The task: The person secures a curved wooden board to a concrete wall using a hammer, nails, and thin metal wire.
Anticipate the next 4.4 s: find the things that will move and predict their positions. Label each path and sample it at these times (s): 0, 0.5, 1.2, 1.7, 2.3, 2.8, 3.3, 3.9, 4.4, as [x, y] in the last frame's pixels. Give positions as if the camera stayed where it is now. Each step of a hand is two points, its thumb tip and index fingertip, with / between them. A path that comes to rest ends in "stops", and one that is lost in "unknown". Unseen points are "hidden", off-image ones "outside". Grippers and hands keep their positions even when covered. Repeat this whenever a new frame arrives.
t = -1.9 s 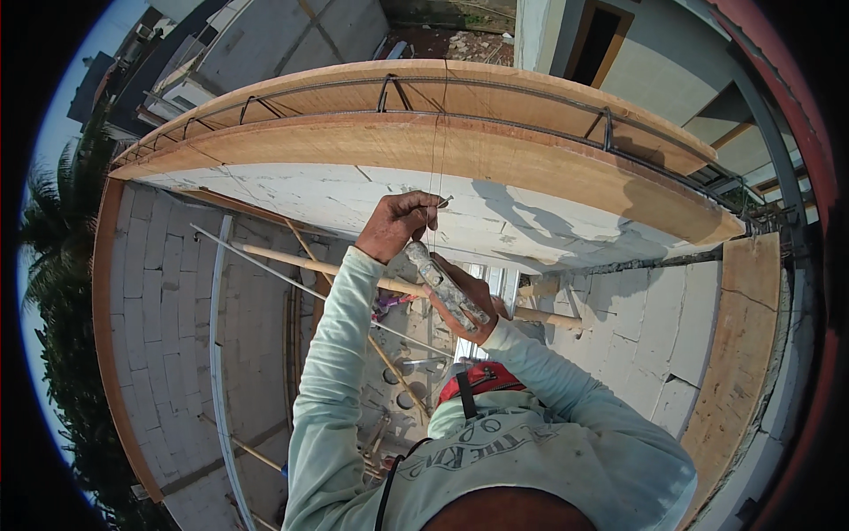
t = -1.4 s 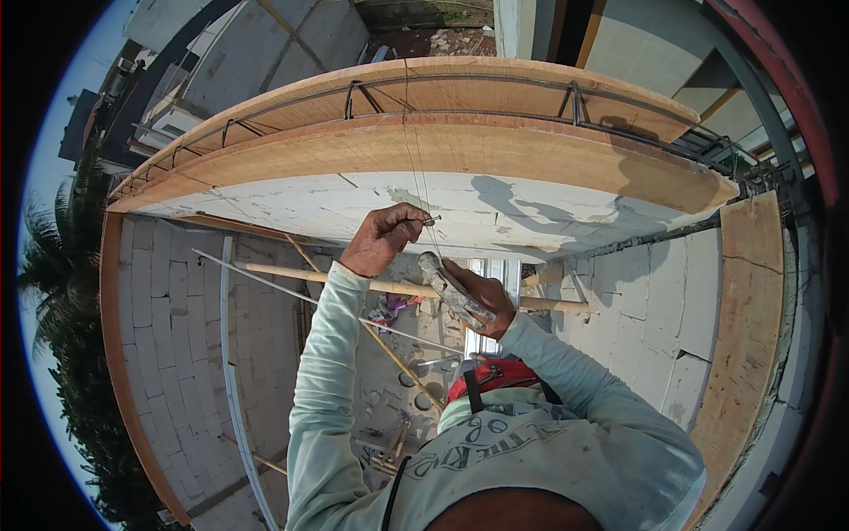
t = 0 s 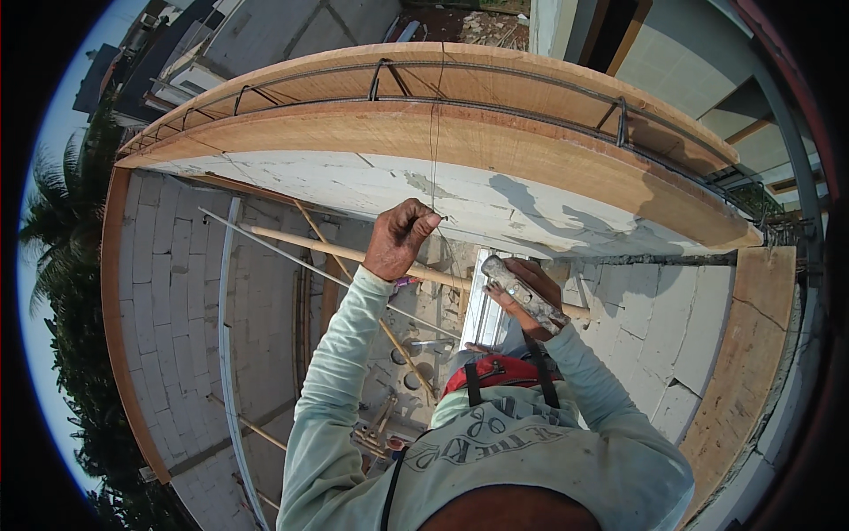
claw hammer with wooden handle: [523, 295] [495, 257] [516, 210] [496, 246] [513, 217] [506, 203] [483, 249] [506, 239] [504, 240]
metal nail: [442, 218] [458, 226] [465, 229] [466, 229] [466, 229] [462, 216] [467, 211] [473, 206] [464, 198]
thin metal tie wire: [435, 157] [446, 156] [454, 155] [453, 152] [455, 155] [453, 151] [455, 147] [458, 148] [464, 146]
left hand: [440, 216]/[430, 224] [458, 221]/[447, 228] [469, 226]/[446, 228] [456, 217]/[453, 223] [461, 227]/[450, 234] [459, 221]/[446, 218] [454, 217]/[446, 218] [475, 208]/[467, 202] [478, 209]/[469, 197]
right hand: [503, 288]/[508, 256] [476, 249]/[475, 250] [483, 208]/[485, 194] [467, 252]/[466, 237] [479, 214]/[485, 206] [468, 209]/[472, 198] [460, 242]/[469, 229] [482, 230]/[492, 223] [478, 236]/[480, 227]

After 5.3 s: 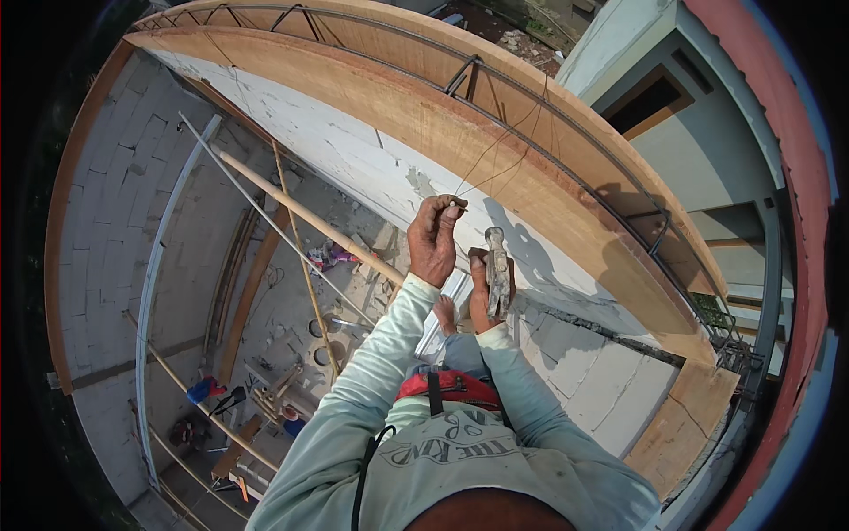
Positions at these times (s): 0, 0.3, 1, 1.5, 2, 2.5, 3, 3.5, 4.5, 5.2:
claw hammer with wooden handle: [497, 272] [514, 274] [488, 255] [446, 270] [454, 265] [456, 257] [457, 265] [521, 301] [479, 283] [477, 274]
metal nail: [459, 207] [467, 189] [461, 200] [457, 209] [468, 206] [471, 199] [476, 198] [480, 195] stops
thin metal tie wire: [497, 162] [509, 157] [510, 166] [487, 171] [490, 170] [508, 175] [512, 179] [522, 170] [523, 171] [519, 176]
left hand: [456, 205]/[457, 200] [461, 191]/[463, 187] [457, 218]/[457, 209] [449, 231]/[445, 218] [460, 240]/[454, 222] [462, 229]/[459, 222] [473, 234]/[461, 210] [471, 217]/[471, 207] [484, 207]/[480, 195] [486, 210]/[479, 193]
right hand: [475, 254]/[479, 251] [492, 260]/[501, 248] [462, 239]/[477, 222] [436, 255]/[448, 232] [450, 253]/[461, 233] [449, 254]/[461, 233] [457, 252]/[467, 239] [502, 292]/[512, 268] [495, 279]/[474, 239] [489, 283]/[470, 239]

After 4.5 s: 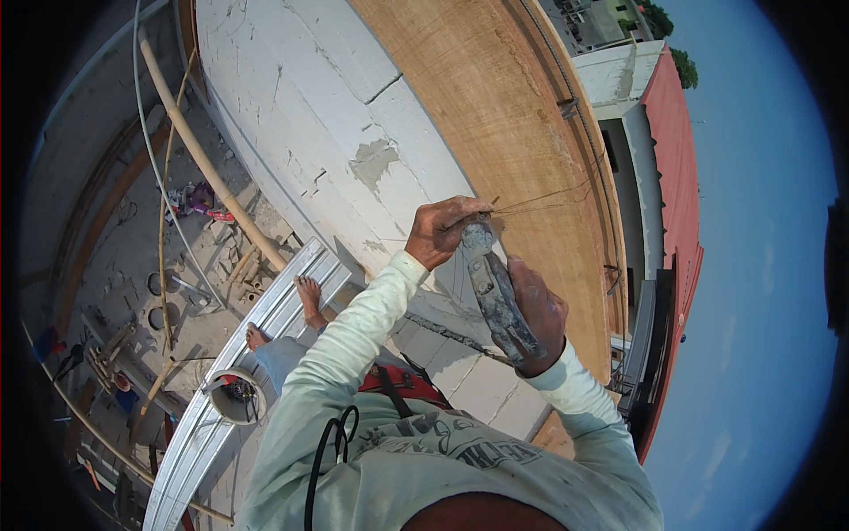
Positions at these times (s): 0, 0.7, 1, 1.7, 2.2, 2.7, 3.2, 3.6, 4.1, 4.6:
claw hammer with wooden handle: [496, 292] [499, 283] [494, 273] [486, 261] [477, 286] [476, 275] [473, 262] [454, 284] [467, 256] [453, 274]
thin metal tie wire: [537, 202] [537, 205] [541, 205] [543, 198] [541, 199] [536, 198] [530, 193] [522, 190] [523, 193] [517, 188]
left hand: [478, 215]/[486, 204] [481, 219]/[495, 203] [481, 215]/[492, 201] [481, 213]/[492, 201] [466, 212]/[471, 203] [461, 207]/[466, 207] [460, 202]/[459, 203] [458, 199]/[458, 201] stops
right hand: [503, 291]/[518, 251] [498, 293]/[514, 250] [503, 292]/[509, 248] [503, 279]/[505, 242] [498, 289]/[501, 255] [499, 279]/[506, 250] [493, 276]/[504, 250] [488, 274]/[495, 254] stops

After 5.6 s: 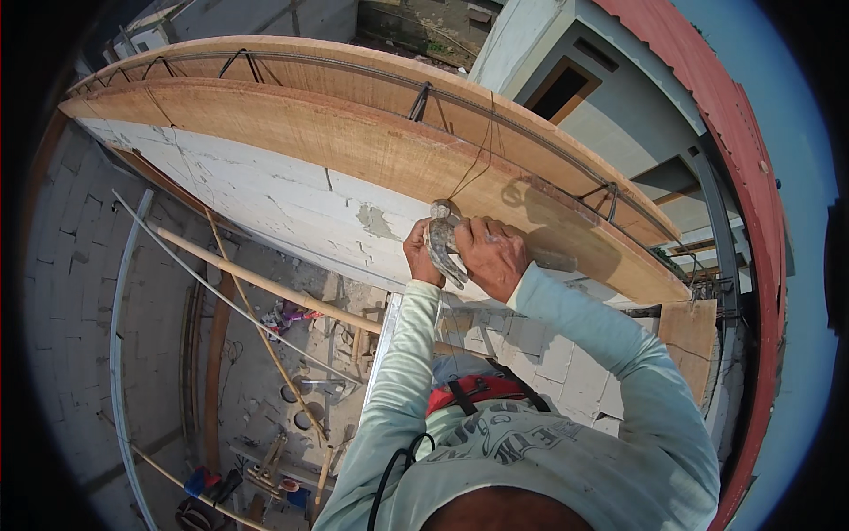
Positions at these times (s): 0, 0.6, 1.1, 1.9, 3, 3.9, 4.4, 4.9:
claw hammer with wooden handle: [446, 247] [487, 304] [520, 336] [509, 318] [516, 329] [500, 329] [507, 326] [508, 322]
thin metal tie wire: [474, 169] [471, 172] [481, 172] [472, 166] [468, 156] [472, 156] [453, 162] [470, 175]
left hand: [436, 224]/[440, 223] [458, 219]/[457, 218] [417, 203]/[414, 211] [417, 203]/[411, 210] [422, 214]/[423, 221] [413, 210]/[408, 211] [412, 219]/[407, 230] [436, 222]/[440, 228]
right hand: [467, 256]/[462, 229] [487, 322]/[496, 277] [519, 351]/[527, 320] [506, 333]/[516, 305] [511, 341]/[519, 322] [499, 332]/[502, 328] [506, 334]/[508, 325] [506, 328]/[507, 323]

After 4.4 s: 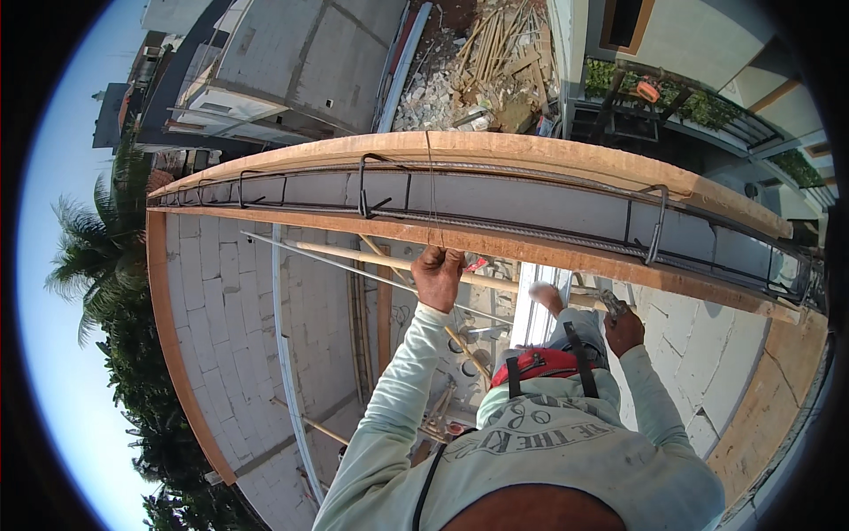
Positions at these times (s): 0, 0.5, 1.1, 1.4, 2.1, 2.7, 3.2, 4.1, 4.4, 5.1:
claw hammer with wooden handle: [612, 305] [617, 297] [575, 327] [568, 329] [637, 362] [627, 341] [598, 314] [533, 298] [527, 306] [527, 296]
thin metal tie wire: [435, 223] [460, 229] [455, 238] stops
left hand: [461, 242]/[461, 252] [493, 231]/[503, 233] [407, 411]/[412, 407] [423, 401]/[417, 396] [389, 202]/[375, 168] [381, 204]/[368, 180] [380, 202]/[368, 178] [383, 208]/[367, 183] [379, 210]/[365, 186] [380, 212]/[361, 196]
right hand: [609, 315]/[614, 304] [614, 306]/[617, 298] [573, 335]/[582, 325] [569, 339]/[579, 329] [636, 356]/[629, 355] [628, 331]/[624, 335] [602, 294]/[599, 303] [532, 282]/[532, 288] [519, 294]/[521, 301] [522, 281]/[524, 288]

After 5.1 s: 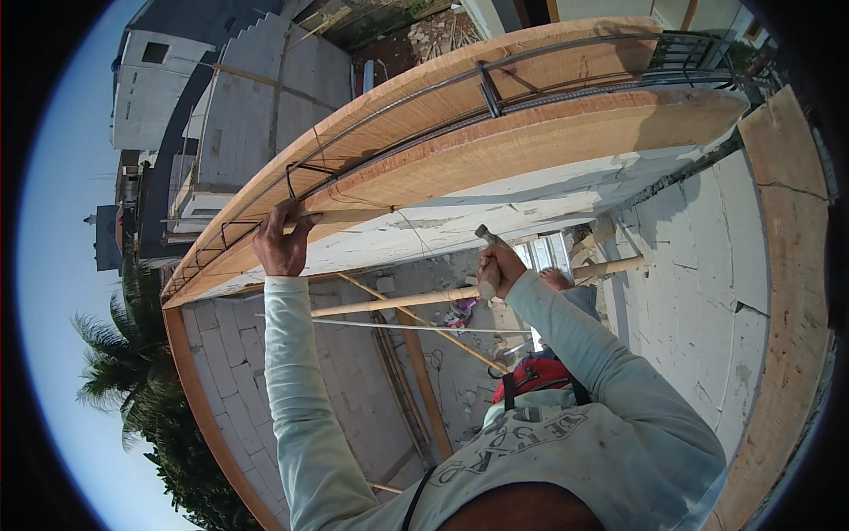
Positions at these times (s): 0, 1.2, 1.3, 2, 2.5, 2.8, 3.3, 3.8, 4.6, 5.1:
claw hammer with wooden handle: [491, 259] [474, 254] [486, 257] [570, 264] [597, 257] [597, 255] [598, 252] [596, 247] [606, 239] [601, 228]
left hand: [315, 213]/[296, 203] [316, 219]/[298, 203] [321, 218]/[298, 200] [335, 221]/[376, 214] [329, 211]/[370, 214] [332, 207]/[368, 208] [334, 210]/[367, 208] [331, 216]/[366, 214] stops
right hand: [479, 246]/[484, 252] [465, 262]/[471, 266] [475, 258]/[478, 264] [562, 253]/[564, 262] [591, 246]/[593, 263] [592, 242]/[592, 251] [595, 243]/[592, 248] [593, 244]/[587, 246] [597, 247]/[594, 248] [601, 241]/[589, 233]

